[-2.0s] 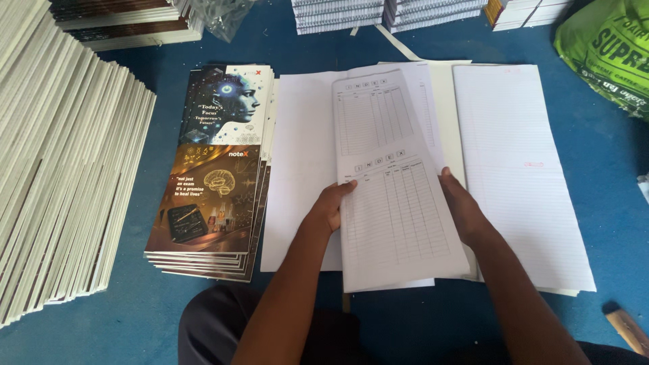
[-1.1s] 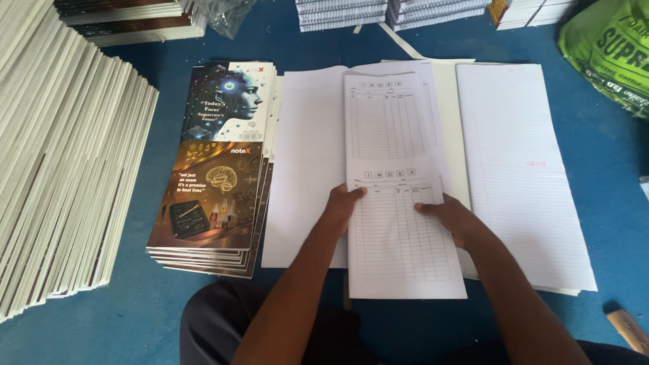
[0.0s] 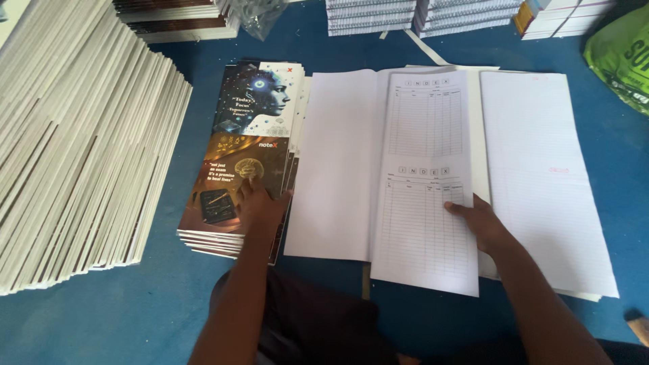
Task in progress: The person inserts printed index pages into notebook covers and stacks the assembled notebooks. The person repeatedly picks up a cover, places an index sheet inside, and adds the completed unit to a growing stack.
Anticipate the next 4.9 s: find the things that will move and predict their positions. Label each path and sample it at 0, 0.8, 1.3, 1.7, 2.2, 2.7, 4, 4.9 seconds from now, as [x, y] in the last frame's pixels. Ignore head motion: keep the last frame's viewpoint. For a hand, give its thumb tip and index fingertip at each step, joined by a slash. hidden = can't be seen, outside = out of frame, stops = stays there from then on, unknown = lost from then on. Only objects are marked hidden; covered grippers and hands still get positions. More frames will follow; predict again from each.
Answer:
folded index page bundle: [426, 178] [437, 194] [436, 193] [436, 195] [437, 189] [489, 169] [466, 177] [469, 175]
printed noteX notebook cover: [244, 145] [236, 136] [234, 139] [231, 133] [272, 129] [356, 151] [428, 164] [416, 168]
left hand: [290, 196]/[251, 177] [279, 191]/[265, 164] [271, 193]/[265, 180] [267, 193]/[257, 170] [289, 192]/[264, 158] [373, 210]/[353, 174] [458, 241]/[459, 218] [367, 192]/[361, 175]
right hand: [444, 205]/[449, 198] [458, 219]/[463, 212] [456, 219]/[463, 211] [457, 221]/[465, 212] [460, 217]/[467, 206] [511, 198]/[516, 187] [452, 196]/[447, 181] [452, 197]/[448, 186]

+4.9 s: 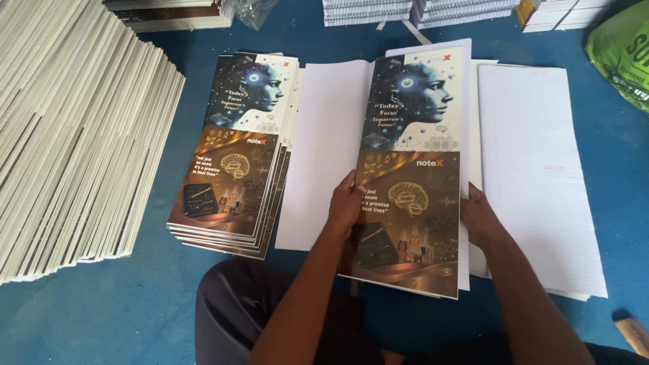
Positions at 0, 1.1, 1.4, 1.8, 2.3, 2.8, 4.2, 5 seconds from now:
printed noteX notebook cover: [410, 165] [411, 163] [414, 161] [417, 160] [421, 157] [422, 157] [425, 166] [414, 160]
left hand: [361, 189]/[356, 171] [364, 182]/[361, 163] [365, 181]/[361, 161] [368, 183]/[367, 162] [373, 179]/[368, 159] [375, 181]/[372, 159] [386, 187]/[387, 175] [366, 172]/[366, 158]
right hand: [446, 194]/[443, 183] [448, 198]/[444, 184] [449, 197]/[444, 185] [452, 192]/[445, 186] [450, 202]/[445, 195] [447, 202]/[443, 198] [475, 177]/[468, 185] [439, 189]/[437, 189]

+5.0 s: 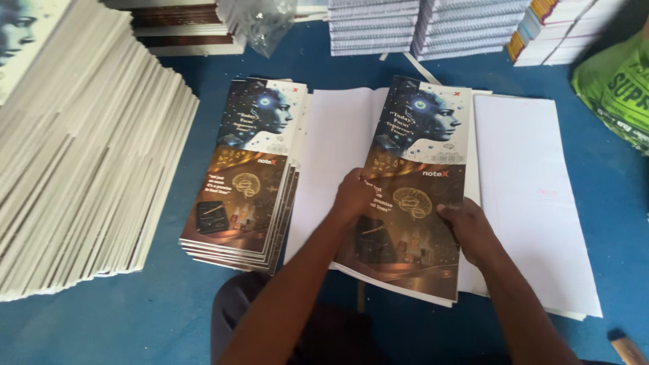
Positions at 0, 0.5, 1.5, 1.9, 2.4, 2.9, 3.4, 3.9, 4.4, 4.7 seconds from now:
printed noteX notebook cover: [416, 177] [262, 149] outside outside outside outside outside outside [53, 19] [53, 19]
left hand: [370, 189]/[370, 175] [233, 146]/[242, 130] outside outside outside outside outside [41, 112]/[58, 88] [258, 167]/[261, 151] [306, 203]/[300, 192]
right hand: [441, 205]/[438, 205] [322, 177]/[314, 171] outside outside outside outside [64, 102]/[115, 89] [225, 116]/[255, 103] [362, 187]/[378, 171] [403, 237]/[419, 217]

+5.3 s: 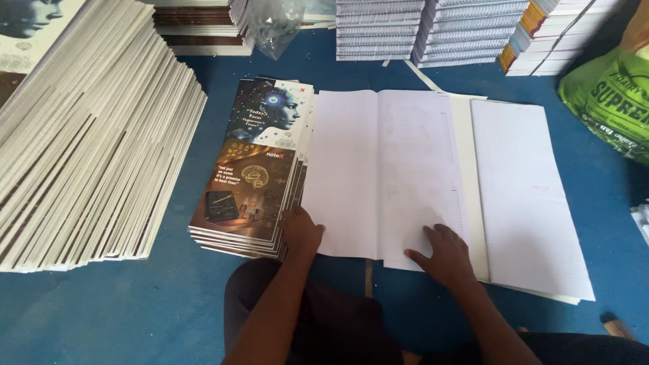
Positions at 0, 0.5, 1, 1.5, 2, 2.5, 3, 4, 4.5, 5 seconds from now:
white index sheet with blank back: [378, 172] [377, 171] [382, 170] [377, 173] [380, 172] [379, 172] [381, 173] [377, 172] [376, 169] [393, 163]
folded bundle of ruled pages: [525, 193] [525, 193] [525, 193] [515, 189] [520, 190] [511, 193] [508, 197] [498, 194] [504, 166] [454, 156]
left hand: [324, 228]/[296, 212] [315, 209]/[306, 207] [310, 209]/[297, 207] [308, 209]/[301, 211] [308, 209]/[301, 210] [310, 210]/[303, 213] [313, 212]/[305, 215] [307, 207]/[302, 203] [335, 190]/[336, 180] [373, 193]/[377, 180]
right hand: [408, 253]/[428, 228] [412, 250]/[430, 227] [414, 251]/[432, 227] [477, 243]/[504, 235] [493, 240]/[503, 245] [483, 236]/[497, 245] [498, 229]/[530, 232] [523, 217]/[528, 220] [535, 192]/[539, 180] [484, 184]/[486, 170]

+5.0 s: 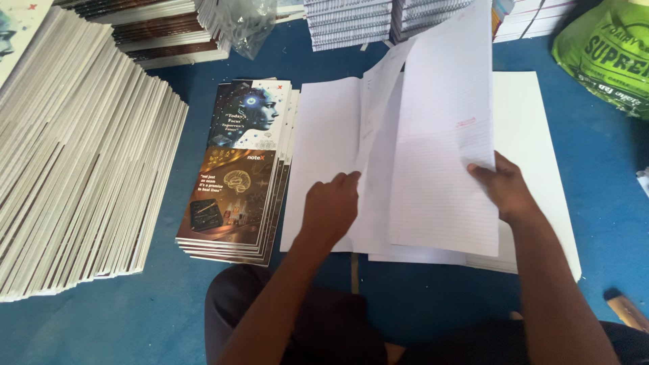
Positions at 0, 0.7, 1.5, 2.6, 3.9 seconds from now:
white index sheet with blank back: [373, 154] [411, 156] [393, 155] [404, 145] [397, 143]
folded bundle of ruled pages: [446, 137] [447, 191] [444, 157] hidden hidden
left hand: [351, 188]/[355, 174] [426, 216]/[421, 205] [351, 153]/[342, 142] [354, 142]/[351, 128] [356, 144]/[360, 142]
right hand: [471, 167]/[474, 152] [436, 184]/[434, 174] [433, 178]/[429, 167] [431, 174]/[429, 169] [425, 175]/[421, 172]

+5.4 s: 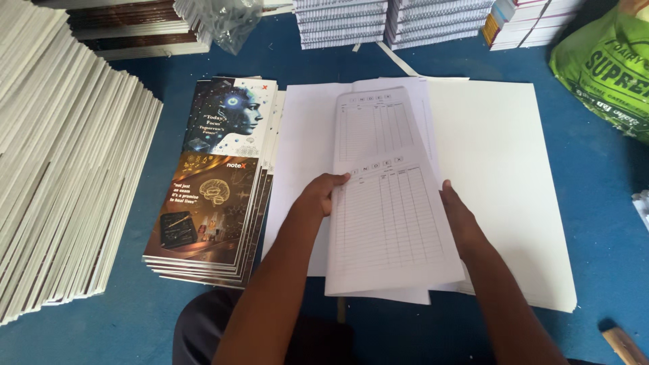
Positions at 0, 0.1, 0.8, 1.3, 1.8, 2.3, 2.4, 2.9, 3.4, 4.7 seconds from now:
white index sheet with blank back: [386, 182] [384, 182] [384, 197] [399, 175] [400, 195] [399, 193] [399, 192] [398, 195] [404, 189] [431, 182]
printed noteX notebook cover: [215, 163] [215, 163] [215, 163] [215, 163] [215, 163] [210, 162] [213, 162] [219, 161] [327, 158] [371, 175]
left hand: [348, 174]/[350, 183] [347, 174]/[350, 183] [353, 192]/[351, 194] [358, 185]/[362, 188] [350, 206]/[351, 206] [259, 215]/[222, 192] [262, 219]/[228, 198] [250, 202]/[245, 207] [316, 199]/[314, 192] [398, 219]/[394, 221]
right hand: [446, 182]/[427, 192] [441, 186]/[423, 193] [403, 218]/[412, 214] [420, 206]/[424, 195] [421, 218]/[425, 206] [420, 217]/[424, 208] [419, 217]/[423, 208] [419, 217]/[424, 208] [428, 215]/[434, 202] [439, 203]/[442, 191]

